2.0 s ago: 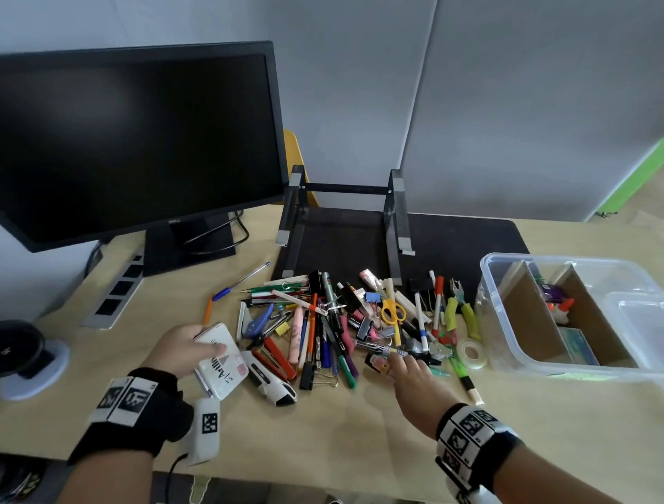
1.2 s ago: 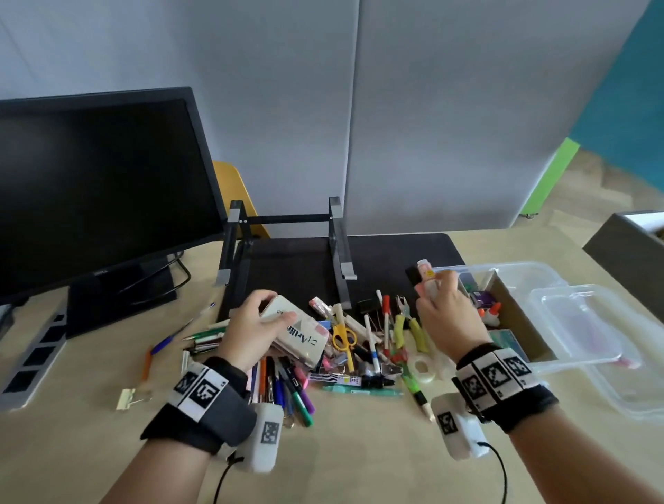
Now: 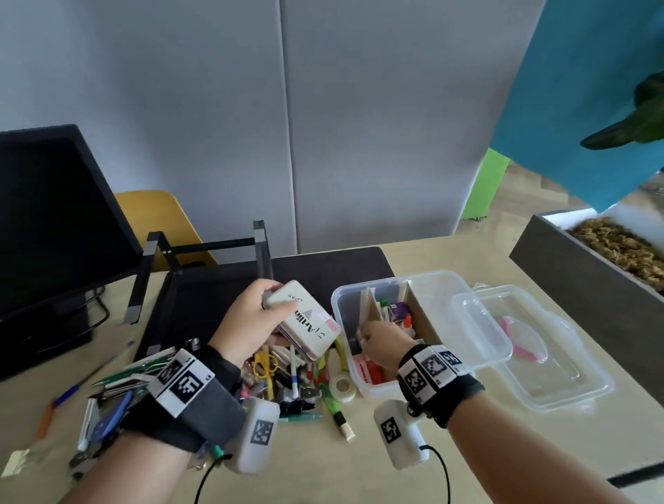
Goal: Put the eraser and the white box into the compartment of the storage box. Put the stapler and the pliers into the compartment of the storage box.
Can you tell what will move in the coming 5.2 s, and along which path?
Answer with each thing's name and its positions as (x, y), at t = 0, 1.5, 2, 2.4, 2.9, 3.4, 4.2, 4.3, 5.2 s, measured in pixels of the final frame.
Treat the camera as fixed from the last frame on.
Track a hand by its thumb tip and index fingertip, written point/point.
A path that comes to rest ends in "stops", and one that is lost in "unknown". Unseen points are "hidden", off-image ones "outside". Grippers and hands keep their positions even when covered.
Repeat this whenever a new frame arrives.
white Artline box: (304, 319) (451, 340) (448, 346) (457, 346) (453, 341) stops
black and white stapler: (62, 490) (62, 490) (62, 490) (62, 490) (62, 490) (62, 490) (62, 490) (62, 490) (89, 488)
left hand: (294, 301)/(289, 288) (444, 321)/(441, 320) (436, 336)/(441, 329) (453, 332)/(438, 323) (447, 323)/(431, 310) (413, 303)/(409, 305) (195, 422)/(191, 435) (164, 445)/(154, 457) (118, 473)/(83, 469)
right hand: (362, 343)/(363, 340) (485, 310)/(478, 296) (484, 311)/(477, 297) (484, 312)/(476, 297) (486, 312)/(477, 297) (475, 307)/(467, 295) (288, 379)/(284, 382) (270, 393)/(266, 395) (220, 401)/(218, 404)

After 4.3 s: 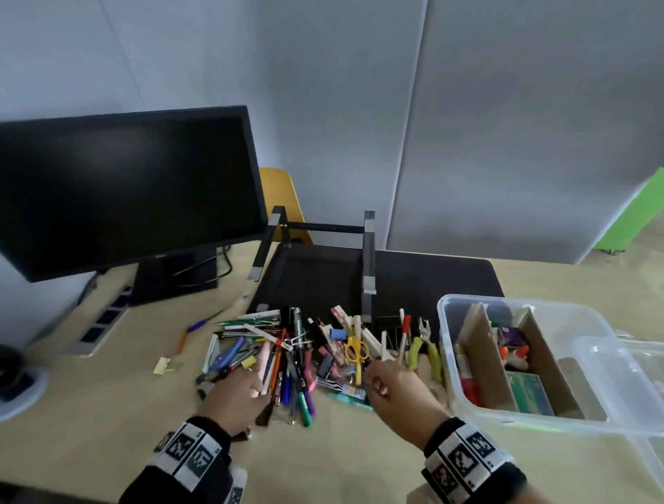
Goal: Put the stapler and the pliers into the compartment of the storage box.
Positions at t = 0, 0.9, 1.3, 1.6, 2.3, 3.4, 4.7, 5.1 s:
black and white stapler: (204, 389) (220, 407) (200, 404) (192, 393) (215, 384) (267, 332) (496, 346) (493, 356)
green-handled pliers: (424, 349) (424, 349) (424, 349) (424, 349) (424, 349) (415, 317) (584, 377) (564, 390)
left hand: (269, 392)/(260, 399) (227, 401)/(203, 388) (208, 395)/(206, 394) (199, 381)/(194, 388) (229, 367)/(229, 363) (279, 335)/(280, 328) (497, 334)/(510, 332) (494, 344)/(506, 341)
right hand: (367, 379)/(363, 380) (315, 371)/(312, 372) (317, 379)/(312, 380) (308, 371)/(310, 373) (325, 358)/(328, 368) (403, 335)/(403, 325) (593, 354)/(578, 350) (579, 383)/(569, 379)

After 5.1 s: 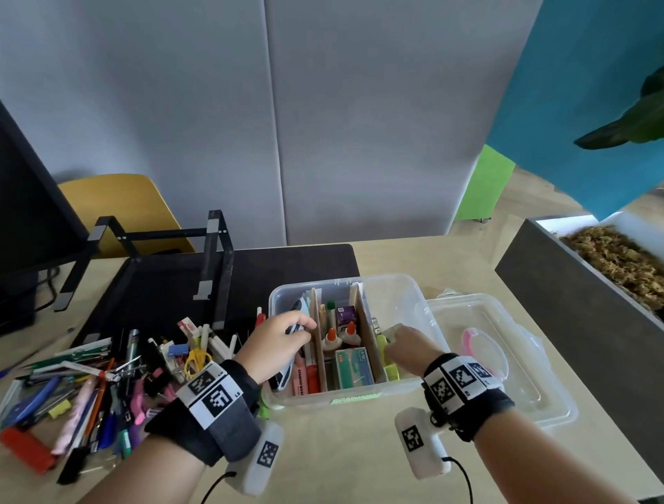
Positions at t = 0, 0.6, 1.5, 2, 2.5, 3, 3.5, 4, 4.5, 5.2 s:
black and white stapler: (290, 343) (287, 347) (287, 348) (287, 348) (294, 344) (365, 290) (393, 338) (401, 357) (409, 356) (399, 358)
left hand: (306, 329)/(319, 323) (297, 337)/(313, 330) (294, 339)/(309, 330) (292, 340)/(308, 330) (308, 335)/(306, 292) (374, 304)/(383, 282) (409, 335)/(398, 310) (413, 349)/(404, 343) (410, 338)/(407, 334) (392, 361)/(384, 338)
right hand: (394, 347)/(393, 344) (396, 348)/(393, 354) (402, 330)/(404, 331) (404, 325)/(407, 331) (403, 314)/(408, 313) (429, 326)/(414, 309) stops

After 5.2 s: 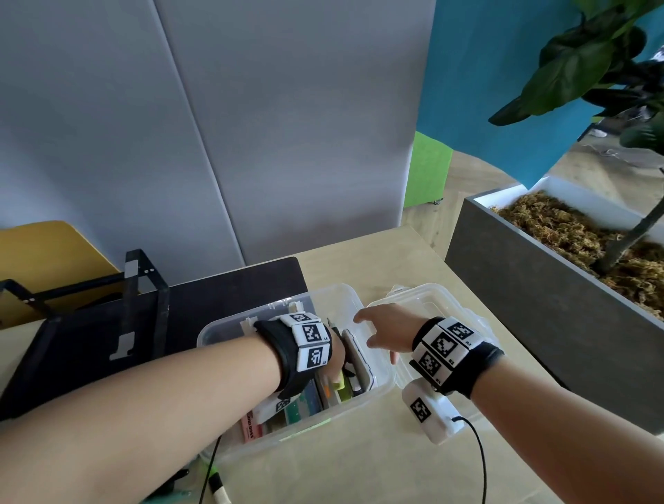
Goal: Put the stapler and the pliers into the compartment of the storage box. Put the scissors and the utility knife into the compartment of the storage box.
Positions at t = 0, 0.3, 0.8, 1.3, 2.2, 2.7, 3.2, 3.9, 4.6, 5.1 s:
black and white stapler: (351, 371) (343, 353) stops
pink-handled punch pliers: (60, 488) (60, 488) (60, 488) (60, 488) (60, 488) (60, 488) (60, 488) (63, 470) (91, 434) (103, 429)
left hand: (340, 378)/(334, 353) (340, 365)/(343, 340) (304, 341)/(300, 348) (192, 391)/(204, 378) (40, 494)/(48, 458) (53, 475)/(44, 461) (42, 471)/(35, 457) (43, 468)/(28, 466) (49, 452)/(31, 453) (32, 444)/(9, 473)
right hand: (372, 335)/(353, 317) (371, 336)/(353, 318) (351, 332)/(346, 316) (257, 367)/(263, 380) (147, 452)/(167, 413) (113, 455)/(114, 428) (81, 468)/(105, 445) (84, 459)/(107, 445) (115, 420)/(129, 415) (131, 410)/(142, 409)

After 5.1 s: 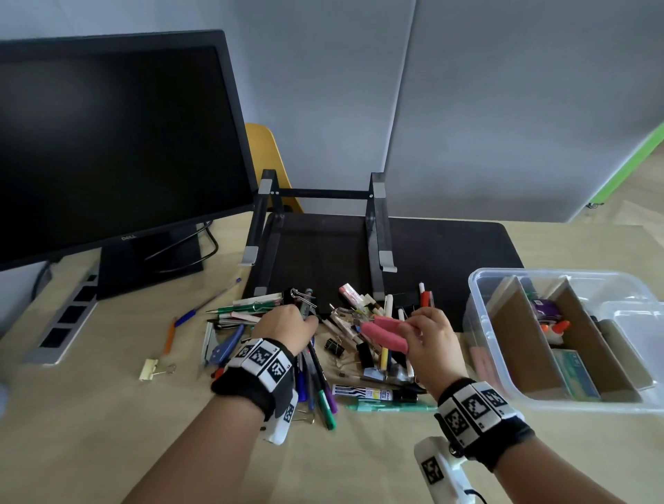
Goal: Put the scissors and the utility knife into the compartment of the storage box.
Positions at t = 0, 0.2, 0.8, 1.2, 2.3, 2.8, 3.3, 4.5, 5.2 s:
pink-handled punch pliers: (381, 329) (390, 322) (483, 317) (589, 311) (639, 347) (636, 348) (630, 348) (622, 346) (620, 353)
silver and green marker: (306, 308) (299, 317) (379, 369) (395, 373) (444, 298) (520, 283) (507, 299) (493, 350) (493, 350)
black striped marker: (371, 394) (371, 394) (371, 394) (393, 401) (448, 320) (523, 312) hidden (498, 353) (498, 353)
left hand: (310, 317)/(297, 334) (303, 328)/(287, 337) (356, 385)/(345, 382) (373, 403)/(360, 388) (445, 332)/(439, 338) (531, 311)/(523, 333) (517, 318)/(500, 314) (516, 344)/(495, 311) (508, 333)/(506, 334)
right hand: (403, 322)/(403, 324) (413, 315)/(409, 320) (511, 312)/(504, 295) (631, 315)/(624, 297) (659, 340)/(638, 335) (645, 325)/(622, 331) (640, 325)/(615, 332) (612, 331)/(649, 355) (632, 329)/(617, 334)

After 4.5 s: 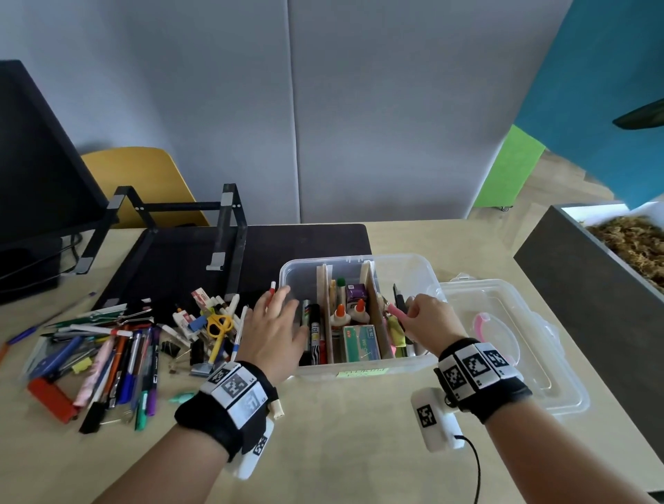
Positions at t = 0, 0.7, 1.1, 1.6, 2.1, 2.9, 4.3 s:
green utility knife: (270, 388) (270, 388) (270, 388) (260, 362) (268, 368) (266, 290) (404, 304)
small grey metal stapler: hidden hidden hidden (216, 370) (224, 370) (219, 341) (348, 287)
left hand: (305, 322)/(297, 295) (289, 312)/(292, 314) (228, 347)/(228, 357) (198, 395)/(204, 382) (220, 371)/(226, 357) (222, 330)/(211, 336) (348, 283)/(345, 273)
right hand: (393, 303)/(413, 320) (387, 297)/(381, 304) (277, 334)/(280, 343) (254, 389)/(258, 376) (267, 390)/(275, 363) (270, 312)/(259, 307) (431, 297)/(426, 308)

